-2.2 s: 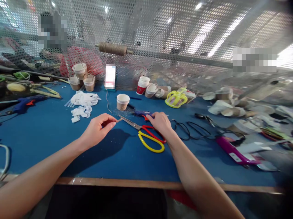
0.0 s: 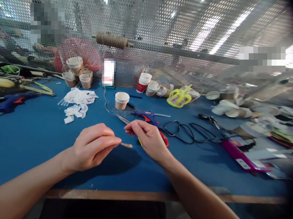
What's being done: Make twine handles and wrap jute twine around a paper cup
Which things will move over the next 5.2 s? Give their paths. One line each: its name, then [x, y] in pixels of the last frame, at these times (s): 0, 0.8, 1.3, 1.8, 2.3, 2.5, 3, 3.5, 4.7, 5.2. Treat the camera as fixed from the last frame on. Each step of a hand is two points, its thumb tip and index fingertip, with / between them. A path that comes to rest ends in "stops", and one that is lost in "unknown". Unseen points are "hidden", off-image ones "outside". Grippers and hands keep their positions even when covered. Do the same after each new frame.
short piece of jute twine: [124, 144] [115, 137] [120, 152] [121, 154] [113, 132] [113, 131] [120, 135] [123, 144] [123, 152] [122, 131]
left hand: [115, 143]/[123, 143] [116, 127]/[113, 125] [118, 133]/[115, 135] [116, 136]/[119, 138] [112, 120]/[108, 125] [115, 122]/[110, 128] [113, 123]/[114, 124] [114, 129]/[116, 137] [117, 132]/[116, 145] [117, 129]/[119, 133]
right hand: [131, 122]/[125, 130] [110, 141]/[114, 145] [114, 136]/[116, 145] [113, 140]/[117, 146] [122, 135]/[117, 129] [121, 140]/[117, 140] [141, 122]/[133, 129] [138, 124]/[135, 133] [137, 126]/[135, 143] [136, 117]/[132, 112]

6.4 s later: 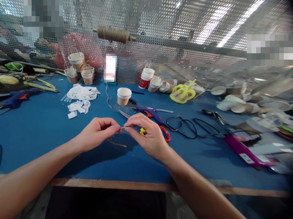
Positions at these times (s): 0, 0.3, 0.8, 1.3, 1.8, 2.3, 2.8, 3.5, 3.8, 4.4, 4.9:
short piece of jute twine: [112, 142] [122, 127] [123, 126] [112, 133] [120, 127] [122, 127] [121, 127] [112, 136] [121, 130] [122, 129] [130, 132]
left hand: [120, 126]/[121, 134] [119, 128]/[120, 129] [120, 127]/[120, 127] [122, 122]/[120, 134] [119, 116]/[117, 129] [123, 129]/[117, 137] [123, 129]/[116, 137] [127, 128]/[127, 139] [118, 114]/[125, 127] [124, 123]/[120, 129] [118, 123]/[126, 126]
right hand: [126, 128]/[125, 128] [125, 127]/[125, 127] [126, 125]/[126, 127] [128, 125]/[130, 132] [129, 123]/[134, 134] [133, 118]/[137, 133] [132, 117]/[136, 133] [128, 121]/[133, 129] [133, 116]/[137, 126] [128, 123]/[127, 124] [140, 116]/[139, 124]

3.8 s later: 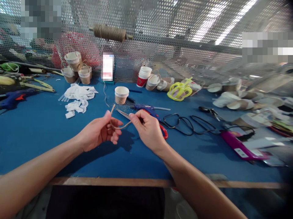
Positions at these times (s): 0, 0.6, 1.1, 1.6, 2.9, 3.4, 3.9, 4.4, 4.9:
short piece of jute twine: [118, 128] [119, 127] [127, 130] [118, 128] [122, 129] [121, 126] [119, 123] [119, 124] [121, 122]
left hand: [115, 112]/[122, 125] [121, 121]/[118, 127] [115, 121]/[123, 124] [115, 121]/[121, 125] [113, 114]/[112, 118] [111, 112]/[111, 115] [109, 112]/[110, 115] stops
right hand: [130, 114]/[135, 123] [125, 121]/[125, 122] [136, 113]/[136, 121] [138, 114]/[139, 124] [135, 109]/[132, 115] [135, 107]/[133, 119] [128, 115]/[129, 119] [128, 120]/[128, 120] [133, 110]/[133, 120]

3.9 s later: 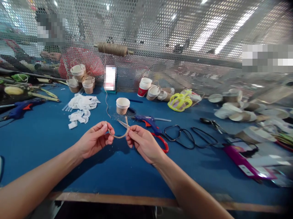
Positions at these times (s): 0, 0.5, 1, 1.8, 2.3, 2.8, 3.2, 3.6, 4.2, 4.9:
left hand: [110, 126]/[110, 129] [110, 125]/[111, 129] [108, 125]/[109, 128] [108, 123]/[109, 127] [111, 126]/[111, 131] [114, 129]/[112, 133] [112, 128]/[113, 130] [113, 129]/[114, 134] [115, 130]/[114, 133] [115, 127]/[115, 131]
right hand: [127, 130]/[129, 133] [128, 133]/[128, 134] [133, 124]/[132, 133] [124, 130]/[125, 138] [124, 128]/[123, 133] [126, 128]/[126, 135] [125, 128]/[125, 134] [125, 128]/[125, 133] [132, 124]/[129, 131] [130, 126]/[130, 133]

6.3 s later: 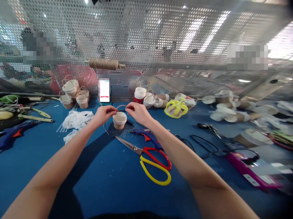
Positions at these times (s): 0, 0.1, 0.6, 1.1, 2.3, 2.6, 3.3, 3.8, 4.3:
short piece of jute twine: [121, 105] [121, 106] [120, 107] [120, 108] [120, 110] [120, 110] [121, 111] [125, 110] [121, 135]
left hand: [117, 113]/[118, 113] [117, 113]/[117, 113] [117, 114]/[117, 114] [117, 114]/[117, 114] [116, 113]/[116, 114] [115, 113]/[116, 114] [118, 112]/[118, 112] [124, 108]/[124, 111] [118, 132]/[117, 139]
right hand: [126, 109]/[126, 110] [125, 110]/[125, 111] [125, 110]/[124, 112] [124, 111]/[124, 113] [124, 113]/[123, 114] [125, 113]/[124, 114] [125, 115]/[124, 114] [121, 120]/[122, 115] [143, 118]/[145, 121]

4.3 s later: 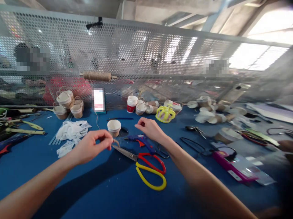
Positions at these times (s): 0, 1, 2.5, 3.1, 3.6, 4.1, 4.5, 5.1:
short piece of jute twine: [115, 142] [115, 148] [112, 148] [112, 148] [112, 148] [112, 149] [108, 147] [108, 148]
blue hot glue gun: [143, 141] [151, 132] [145, 149] [145, 149] [146, 150] [145, 150] [149, 144] [147, 149]
left hand: [113, 140]/[112, 146] [113, 155]/[113, 161] [111, 151]/[113, 153] [111, 152]/[113, 154] [111, 152]/[113, 154] [111, 152]/[113, 154] [104, 141]/[105, 144] [102, 142]/[104, 143]
right hand: [136, 125]/[138, 127] [145, 140]/[141, 144] [140, 154]/[138, 157] [139, 153]/[140, 156] [140, 154]/[141, 157] [139, 153]/[140, 156] [141, 150]/[142, 156] [139, 152]/[139, 154]

